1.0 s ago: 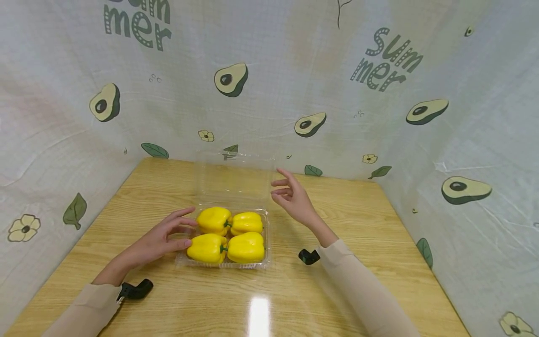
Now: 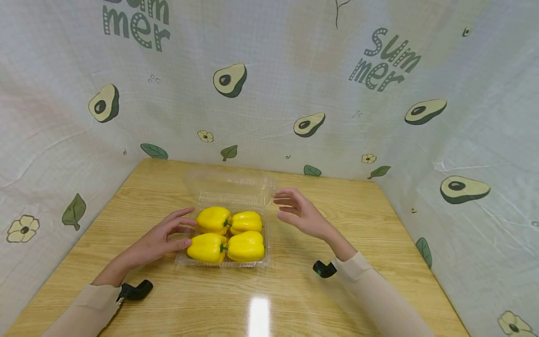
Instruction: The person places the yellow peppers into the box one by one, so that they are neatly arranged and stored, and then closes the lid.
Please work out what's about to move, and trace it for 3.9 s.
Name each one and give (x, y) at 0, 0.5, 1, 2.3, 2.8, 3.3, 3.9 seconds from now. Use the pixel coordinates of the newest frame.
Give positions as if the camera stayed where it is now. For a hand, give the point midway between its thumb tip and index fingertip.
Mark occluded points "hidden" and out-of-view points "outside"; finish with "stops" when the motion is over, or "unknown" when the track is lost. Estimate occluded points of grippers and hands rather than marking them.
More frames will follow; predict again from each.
left hand: (192, 237) (192, 236) (192, 234) (180, 226) (178, 226) (180, 236) (182, 241)
right hand: (278, 206) (277, 218) (277, 227) (272, 237) (272, 240) (270, 244) (270, 245)

